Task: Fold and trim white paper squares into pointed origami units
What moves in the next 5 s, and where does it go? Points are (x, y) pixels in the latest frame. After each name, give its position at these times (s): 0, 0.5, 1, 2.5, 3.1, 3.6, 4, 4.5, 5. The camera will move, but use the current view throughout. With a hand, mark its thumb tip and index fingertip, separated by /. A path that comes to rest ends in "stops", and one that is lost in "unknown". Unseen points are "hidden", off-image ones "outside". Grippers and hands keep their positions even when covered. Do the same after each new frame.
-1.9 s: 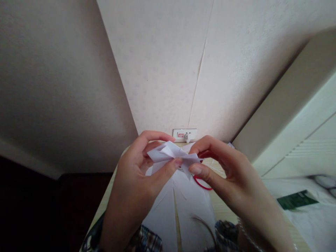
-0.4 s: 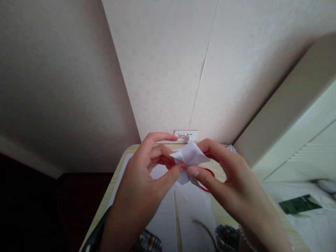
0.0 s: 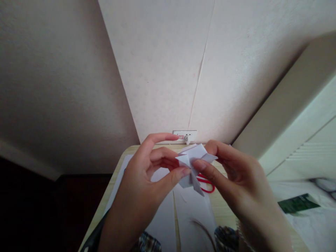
white folded origami paper: (194, 164) (191, 164) (188, 168) (189, 160) (200, 149) (172, 142) (188, 146) (191, 151) (182, 154)
left hand: (193, 164)/(179, 141) (197, 169)/(179, 140) (191, 169)/(181, 144) (185, 159)/(174, 134) (168, 133)/(174, 153) (177, 144)/(171, 148) unknown
right hand: (189, 158)/(203, 175) (186, 162)/(197, 178) (193, 155)/(204, 178) (187, 152)/(201, 170) (209, 148)/(207, 152) (196, 157)/(179, 157) (192, 144)/(190, 140) (192, 146)/(198, 157) (181, 156)/(188, 162)

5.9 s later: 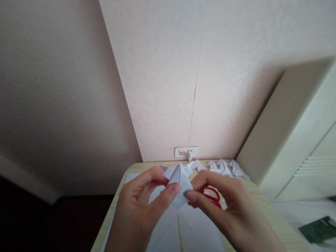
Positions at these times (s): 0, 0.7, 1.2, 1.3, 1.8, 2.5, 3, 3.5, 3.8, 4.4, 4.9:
white folded origami paper: (180, 183) (181, 185) (183, 181) (183, 181) (183, 182) (182, 180) (184, 178) (187, 176) (188, 174) (184, 176) (174, 191)
left hand: (180, 181)/(171, 190) (179, 185)/(171, 193) (178, 179)/(179, 177) (180, 180)/(181, 178) (181, 178)/(171, 170) (187, 187)/(173, 167) (189, 189)/(175, 165) (183, 184)/(175, 178) (181, 182)/(177, 189) (182, 184)/(175, 180) (168, 177)/(167, 172)
right hand: (180, 189)/(188, 205) (190, 181)/(193, 203) (187, 178)/(194, 197) (187, 179)/(194, 197) (190, 184)/(195, 185) (189, 192)/(189, 195) (190, 186)/(196, 177) (192, 182)/(200, 174) (192, 180)/(199, 173) (189, 183)/(194, 175) (182, 197)/(188, 198)

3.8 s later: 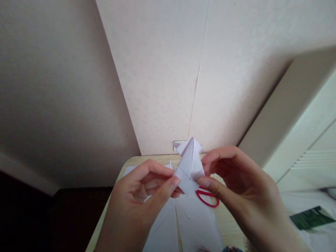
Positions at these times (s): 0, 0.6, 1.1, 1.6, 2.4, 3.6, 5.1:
white folded origami paper: (189, 167) (184, 169) (173, 184) (174, 190) (175, 189) (197, 185) (183, 169)
left hand: (181, 175)/(176, 182) (182, 177)/(174, 174) (167, 170)/(165, 165) (173, 177)/(174, 182) (172, 178)/(173, 186) (182, 186)/(185, 192) (186, 180)/(188, 172)
right hand: (192, 174)/(201, 166) (189, 177)/(196, 168) (181, 190)/(188, 192) (181, 192)/(184, 186) (179, 189)/(180, 190) (193, 180)/(194, 185) (208, 179)/(208, 160)

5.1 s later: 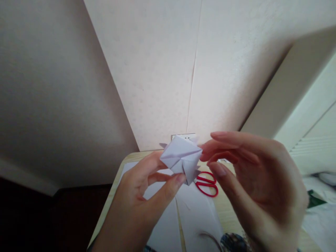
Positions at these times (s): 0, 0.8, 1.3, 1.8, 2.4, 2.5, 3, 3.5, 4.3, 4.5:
white folded origami paper: (182, 158) (183, 161) (190, 162) (196, 158) (194, 155) (195, 155) (194, 154) (195, 151) (201, 159) (203, 160)
left hand: (186, 170)/(187, 161) (183, 169)/(184, 168) (188, 172)/(186, 169) (190, 174)/(189, 161) (190, 176)/(186, 163) (190, 177)/(187, 163) (189, 179)/(188, 166) (192, 177)/(191, 162) (190, 177)/(192, 170) (191, 177)/(192, 169)
right hand: (210, 166)/(210, 143) (188, 168)/(196, 169) (189, 185)/(189, 190) (192, 177)/(194, 185) (191, 173)/(196, 180) (190, 171)/(196, 179) (192, 171)/(196, 181) (192, 170)/(199, 177) (190, 169)/(205, 135) (192, 169)/(207, 137)

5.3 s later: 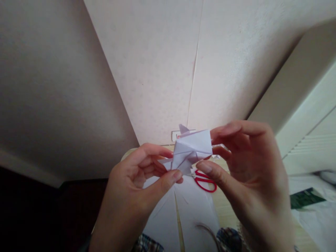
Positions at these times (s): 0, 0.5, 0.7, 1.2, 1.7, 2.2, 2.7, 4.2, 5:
white folded origami paper: (188, 151) (189, 151) (190, 150) (186, 155) (186, 157) (189, 154) (188, 153) (173, 162) (178, 183)
left hand: (182, 169)/(177, 158) (182, 168)/(177, 159) (182, 168)/(178, 159) (186, 170)/(183, 168) (186, 174)/(184, 176) (187, 168)/(183, 170) (186, 168)/(181, 168) (163, 159)/(162, 156) (171, 160)/(171, 152)
right hand: (194, 156)/(219, 137) (201, 150)/(206, 148) (198, 154)/(203, 153) (194, 159)/(195, 169) (196, 162)/(201, 176) (190, 157)/(208, 139) (186, 163)/(196, 175) (181, 159)/(182, 166) (177, 167)/(181, 153)

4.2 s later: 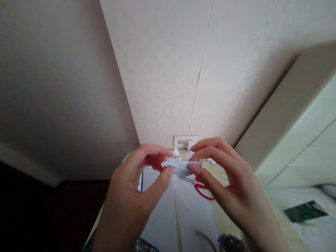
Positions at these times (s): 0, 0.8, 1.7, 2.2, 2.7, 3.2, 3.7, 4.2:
white folded origami paper: (181, 166) (185, 186) (185, 185) (186, 187) (186, 189) (188, 192) (190, 183) (187, 177)
left hand: (171, 163)/(171, 160) (179, 164)/(180, 157) (184, 172)/(189, 159) (185, 171)/(186, 154) (190, 171)/(183, 149) (191, 170)/(183, 148) (193, 174)/(186, 149) (188, 168)/(187, 159)
right hand: (187, 163)/(188, 170) (184, 170)/(188, 159) (185, 174)/(199, 188) (184, 175)/(197, 190) (185, 175)/(198, 192) (185, 175)/(199, 192) (189, 171)/(201, 186) (193, 166)/(195, 168)

